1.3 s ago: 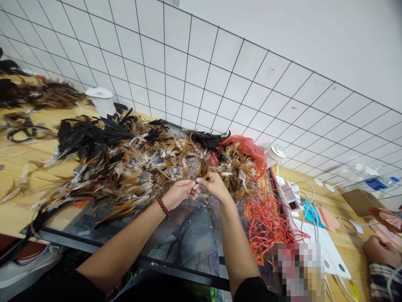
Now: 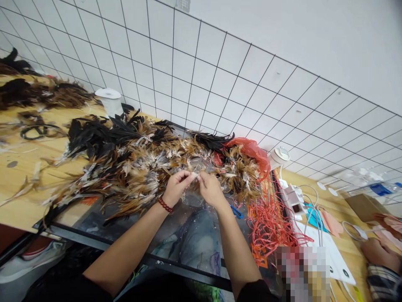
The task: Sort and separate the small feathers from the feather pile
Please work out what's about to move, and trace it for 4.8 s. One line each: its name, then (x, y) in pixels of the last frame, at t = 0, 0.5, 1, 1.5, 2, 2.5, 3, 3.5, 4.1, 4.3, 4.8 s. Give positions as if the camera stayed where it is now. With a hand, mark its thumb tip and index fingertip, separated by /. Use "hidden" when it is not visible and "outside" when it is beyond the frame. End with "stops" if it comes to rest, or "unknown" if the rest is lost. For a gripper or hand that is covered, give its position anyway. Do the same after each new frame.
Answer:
small bunch of brown feathers: (190, 179) (189, 181) (182, 184) (186, 189) (184, 186) (185, 187) (189, 190) (194, 193) (186, 188) (183, 188) (182, 184)
small tan feather: hidden hidden (213, 175) (204, 172) hidden hidden hidden hidden hidden hidden hidden
small light brown feather: hidden hidden hidden hidden hidden hidden hidden hidden hidden (200, 186) (202, 176)
left hand: (195, 177)/(195, 178) (194, 175)/(196, 175) (180, 165)/(180, 170) (190, 172)/(189, 176) (190, 171)/(189, 173) (188, 169)/(188, 173) (194, 173)/(192, 181) (201, 180)/(199, 187) (190, 169)/(188, 175) (185, 167)/(184, 173) (185, 167)/(184, 172)
right hand: (198, 178)/(196, 183) (190, 176)/(191, 183) (216, 178)/(214, 180) (204, 175)/(206, 178) (191, 187)/(185, 187) (190, 192)/(184, 193) (196, 178)/(193, 177) (202, 176)/(199, 177) (206, 183)/(205, 184) (200, 187)/(202, 186) (208, 178)/(204, 178)

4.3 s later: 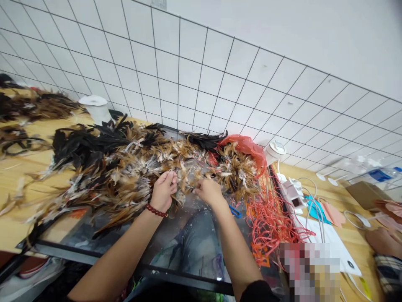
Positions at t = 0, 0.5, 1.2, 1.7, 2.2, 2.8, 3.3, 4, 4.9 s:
small bunch of brown feathers: (175, 191) (174, 187) (185, 188) (184, 194) (184, 196) (186, 196) (180, 188) (178, 187) (164, 184)
small light brown feather: (195, 187) (196, 177) hidden hidden hidden hidden hidden hidden hidden
left hand: (176, 169)/(176, 175) (175, 169)/(176, 174) (192, 181)/(193, 187) (195, 182)/(195, 188) (194, 182)/(194, 188) (196, 186)/(197, 192) (183, 176)/(186, 183) (177, 172)/(179, 173) (161, 165)/(162, 172)
right hand: (195, 188)/(197, 187) (202, 178)/(198, 178) (195, 180)/(189, 179) (196, 180)/(188, 180) (197, 180)/(187, 176) (197, 182)/(194, 186) (192, 166)/(190, 166) (178, 176)/(180, 180) (183, 207)/(175, 208)

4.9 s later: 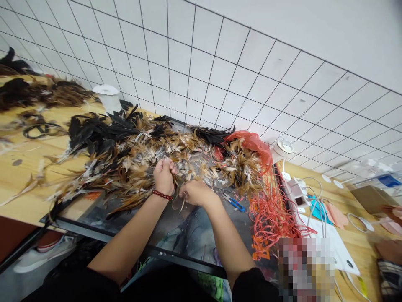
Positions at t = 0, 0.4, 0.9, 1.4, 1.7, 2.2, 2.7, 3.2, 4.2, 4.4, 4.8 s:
small bunch of brown feathers: (172, 175) (178, 179) (184, 181) (187, 182) (188, 184) (189, 181) (189, 182) (189, 187) (183, 182) (183, 182) (189, 184)
left hand: (170, 157)/(171, 164) (182, 162)/(181, 167) (187, 165)/(185, 168) (191, 167)/(190, 173) (194, 169)/(193, 173) (196, 171)/(192, 177) (196, 172)/(195, 178) (198, 177)/(196, 182) (188, 167)/(187, 171) (188, 167)/(188, 172) (197, 174)/(196, 179)
right hand: (189, 198)/(181, 199) (203, 170)/(199, 172) (195, 174)/(193, 171) (196, 169)/(196, 169) (196, 174)/(195, 177) (196, 171)/(194, 170) (196, 170)/(196, 173) (196, 173)/(194, 175) (209, 173)/(207, 173) (209, 172)/(207, 173) (206, 179)/(196, 177)

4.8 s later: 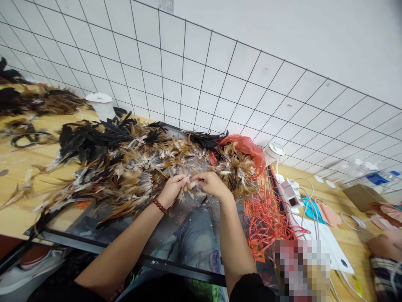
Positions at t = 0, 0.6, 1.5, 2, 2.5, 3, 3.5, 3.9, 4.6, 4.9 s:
small cream feather: (190, 180) (191, 174) (191, 171) (190, 171) (188, 171) (190, 173) hidden hidden hidden hidden
left hand: (191, 178)/(189, 184) (186, 175)/(185, 179) (185, 174)/(185, 178) (186, 175)/(187, 179) (182, 173)/(183, 177) (183, 174)/(185, 178) (189, 177)/(188, 180) (191, 178)/(189, 185) (192, 178)/(195, 184) (183, 171)/(183, 178)
right hand: (199, 183)/(190, 182) (197, 179)/(195, 177) (194, 171)/(196, 173) (198, 168)/(197, 170) (202, 173)/(201, 175) (196, 172)/(195, 172) (195, 181)/(191, 183) (193, 174)/(190, 176) (190, 173)/(190, 178) (195, 170)/(194, 171)

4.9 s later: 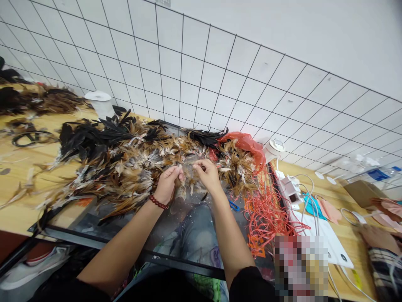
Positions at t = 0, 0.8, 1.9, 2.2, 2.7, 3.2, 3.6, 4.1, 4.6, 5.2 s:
small bunch of brown feathers: (178, 180) (173, 180) (183, 183) (184, 183) (186, 184) (183, 186) (183, 188) (178, 185) stops
small white-tipped feather: hidden (195, 186) (198, 206) stops
left hand: (183, 168)/(183, 175) (173, 163)/(173, 168) (189, 174)/(189, 180) (188, 172)/(189, 179) (192, 175)/(191, 181) (191, 175)/(190, 181) (193, 177)/(193, 183) (185, 170)/(184, 176) stops
right hand: (195, 167)/(193, 168) (199, 181)/(197, 182) (201, 170)/(198, 164) (195, 173)/(194, 174) (193, 175)/(192, 178) (193, 172)/(188, 168) (192, 173)/(191, 176) (209, 183)/(208, 183) (196, 173)/(197, 174) (196, 171)/(196, 168)

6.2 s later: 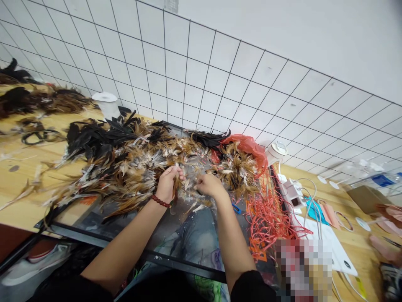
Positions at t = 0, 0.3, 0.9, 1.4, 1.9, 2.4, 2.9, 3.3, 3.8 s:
small bunch of brown feathers: (177, 182) (178, 182) (182, 182) (183, 181) (184, 181) (186, 184) (185, 185) (185, 187) (182, 183)
left hand: (180, 166)/(180, 171) (180, 167)/(180, 172) (188, 172)/(188, 173) (186, 171)/(187, 174) (190, 172)/(189, 178) (192, 174)/(192, 180) (192, 174)/(192, 181) (194, 176)/(196, 182) (189, 172)/(188, 176)
right hand: (196, 187)/(198, 187) (197, 188)/(197, 187) (188, 178)/(187, 174) (186, 181)/(184, 167) (191, 174)/(188, 175) (194, 173)/(191, 166) (193, 174)/(189, 169) (192, 173)/(194, 175) (196, 174)/(194, 173)

